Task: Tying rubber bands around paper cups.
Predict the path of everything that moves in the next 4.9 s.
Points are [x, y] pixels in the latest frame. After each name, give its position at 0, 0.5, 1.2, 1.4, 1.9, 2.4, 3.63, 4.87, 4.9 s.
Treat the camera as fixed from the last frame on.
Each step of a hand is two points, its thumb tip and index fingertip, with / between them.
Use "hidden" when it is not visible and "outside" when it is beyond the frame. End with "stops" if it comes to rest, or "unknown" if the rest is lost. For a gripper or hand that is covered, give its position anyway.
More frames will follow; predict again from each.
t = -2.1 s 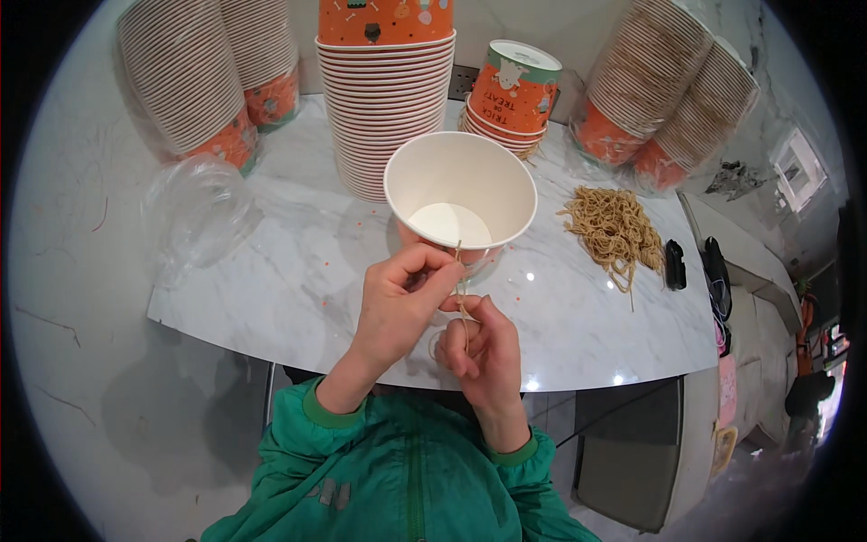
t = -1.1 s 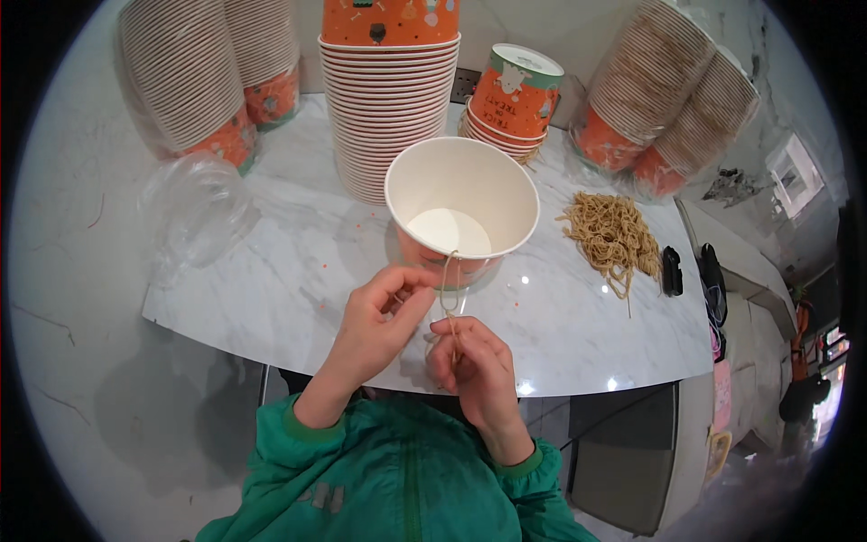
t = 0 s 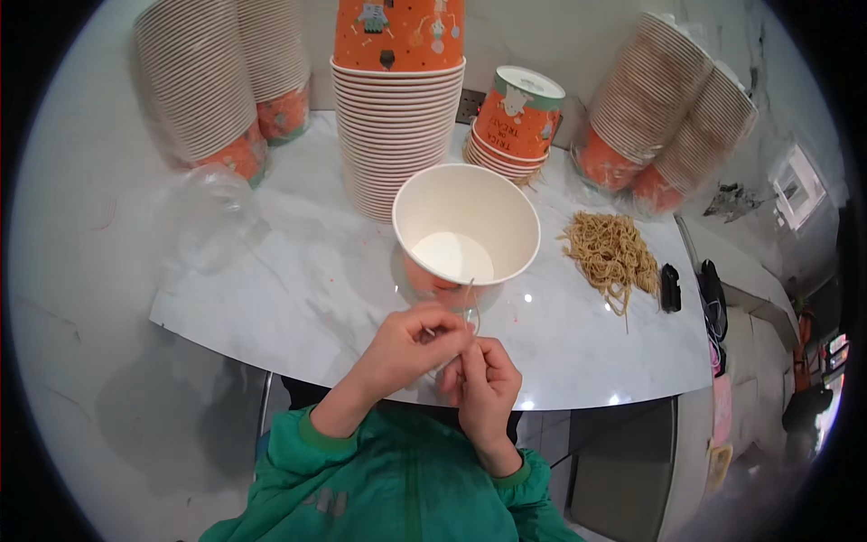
orange paper cup: [465, 236] [465, 236] [465, 236] [464, 246] [485, 238] [488, 235] [486, 247] [449, 247] [446, 244]
piece of tan twine: [471, 322] [471, 336] [451, 357] [452, 367] [439, 351] [439, 359] [386, 336] [526, 231] [524, 236]
left hand: [458, 339]/[464, 336] [463, 369]/[465, 363] [467, 328]/[471, 331] [474, 301]/[474, 304] [423, 307]/[429, 308] [486, 319]/[505, 290] [422, 270]/[420, 265] [404, 223]/[414, 210] [403, 215]/[416, 203]
right hand: [469, 344]/[452, 347] [470, 368]/[455, 368] [438, 411]/[435, 402] [443, 426]/[431, 414] [436, 438]/[421, 430] [450, 444]/[437, 427] [370, 441]/[348, 423] [546, 260]/[543, 268] [541, 273]/[537, 281]

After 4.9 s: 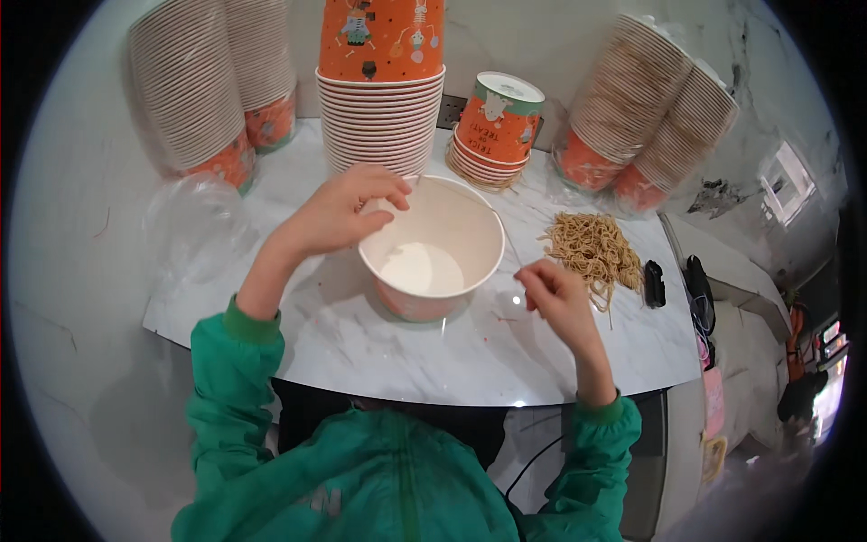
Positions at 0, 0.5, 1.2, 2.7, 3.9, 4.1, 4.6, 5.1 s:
orange paper cup: [431, 247] [442, 232] [442, 232] [442, 232] [443, 231] [443, 231] [442, 230] [436, 232]
piece of tan twine: [507, 237] [508, 253] [495, 259] [497, 259] [489, 252] stops
left hand: [389, 219]/[401, 208] [417, 287]/[424, 266] [430, 345]/[433, 341] [437, 317]/[439, 314] [428, 285]/[444, 272] [426, 287]/[444, 274] [433, 278]/[451, 258] [448, 279]/[445, 281]
right hand: [524, 272]/[521, 281] [518, 308]/[499, 319] [507, 309]/[507, 289] [462, 328]/[468, 319] [458, 296]/[463, 299] [456, 295]/[461, 299] [456, 290]/[458, 295] [453, 289]/[456, 294]

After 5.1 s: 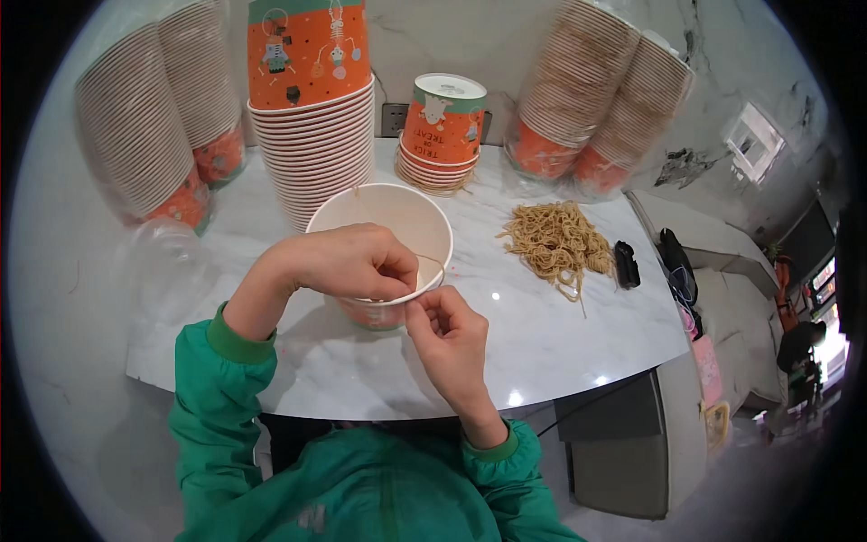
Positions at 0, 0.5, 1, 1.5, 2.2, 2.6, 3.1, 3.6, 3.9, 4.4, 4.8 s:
piece of tan twine: [433, 262] [419, 254] [400, 270] [405, 272] [430, 267] [427, 274] [417, 285] [429, 283] [418, 280] [404, 269] [387, 261]
left hand: [400, 296]/[399, 298] [371, 274]/[361, 272] [378, 366]/[384, 360] [389, 326]/[393, 325] [389, 338]/[385, 334] [376, 340]/[371, 336] [384, 341]/[378, 336] [387, 337]/[386, 336] [381, 342]/[380, 342] [367, 342]/[360, 337] [350, 344]/[343, 332]
right hand: [408, 305]/[413, 309] [424, 335]/[428, 327] [392, 356]/[387, 345] [394, 351]/[395, 343] [421, 343]/[424, 333] [420, 348]/[414, 324] [409, 366]/[401, 350] [425, 361]/[423, 344] [402, 356]/[394, 343] [381, 331]/[374, 319] [376, 333]/[356, 320]

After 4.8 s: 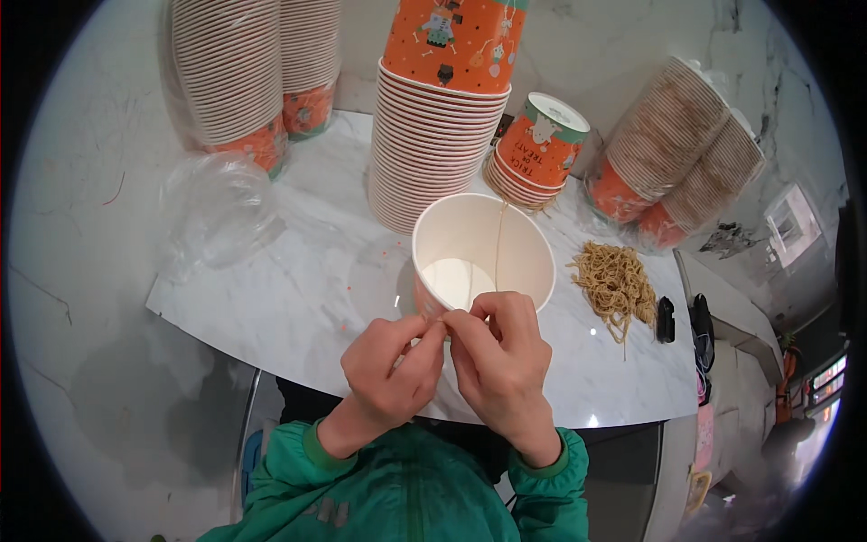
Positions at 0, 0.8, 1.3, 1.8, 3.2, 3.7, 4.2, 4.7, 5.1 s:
piece of tan twine: [497, 264] [472, 257] [472, 276] [472, 279] [475, 281] [479, 280] [476, 279] [474, 279] [463, 284]
left hand: [431, 335]/[439, 323] [419, 327]/[423, 318] [429, 331]/[430, 332] [446, 339]/[448, 334] [444, 329]/[461, 326] [435, 333]/[454, 327] [443, 331]/[458, 320] [432, 328]/[452, 317] [420, 326]/[436, 320]
right hand: [464, 330]/[456, 314] [456, 333]/[446, 316] [458, 338]/[458, 320] [458, 348]/[466, 330] [473, 342]/[472, 333] [472, 339]/[479, 330] [477, 335]/[480, 329] [474, 338]/[484, 329] [507, 331]/[502, 300]

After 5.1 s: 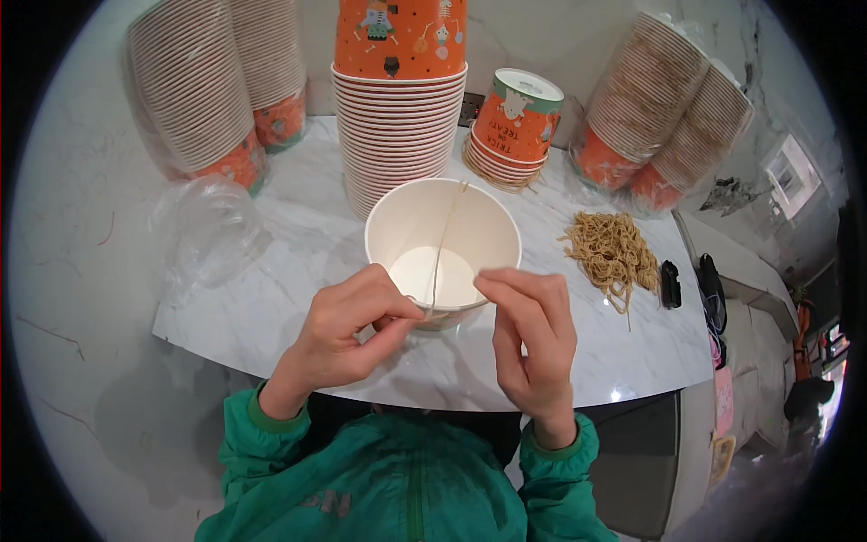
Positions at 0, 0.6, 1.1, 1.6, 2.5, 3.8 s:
orange paper cup: [442, 253] [442, 253] [467, 259] [468, 249] [467, 243] [522, 182]
piece of tan twine: [436, 274] [470, 254] [487, 286] [512, 294] [499, 295] [570, 219]
left hand: [403, 320]/[416, 313] [427, 310]/[433, 293] [422, 307]/[427, 296] [423, 303]/[433, 291] [412, 277]/[419, 249] [351, 247]/[349, 229]
right hand: [491, 317]/[478, 286] [472, 303]/[455, 281] [522, 288]/[520, 272] [543, 302]/[539, 284] outside [609, 205]/[602, 187]

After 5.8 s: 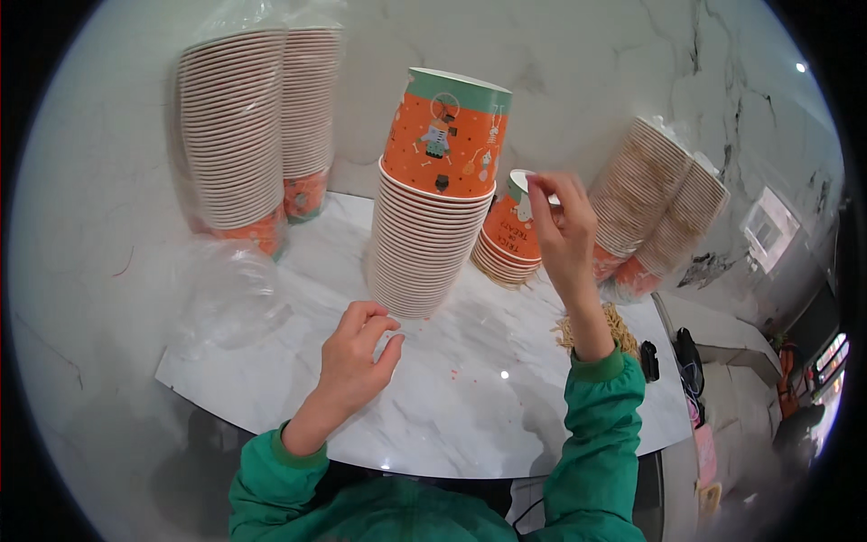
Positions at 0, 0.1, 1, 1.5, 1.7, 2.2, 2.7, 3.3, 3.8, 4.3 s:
orange paper cup: [446, 133] [446, 133] [453, 99] [601, 50] [617, 149] [490, 298] [486, 384] [475, 390] [480, 384] [471, 378]
left hand: [397, 341]/[395, 328] [396, 340]/[393, 327] [395, 338]/[392, 327] [396, 341]/[395, 331] [395, 344]/[394, 335] [418, 368]/[425, 337] [465, 333]/[476, 311] [440, 338]/[439, 333] [451, 330]/[459, 334] [443, 322]/[451, 320]
right hand: [533, 193]/[533, 186] [509, 136]/[512, 121] [478, 40]/[475, 44] [679, 73]/[670, 64] [660, 185]/[648, 170] [532, 327]/[516, 316] [510, 336]/[491, 334] [550, 321]/[514, 325] [508, 330]/[498, 329] [521, 330]/[511, 335]

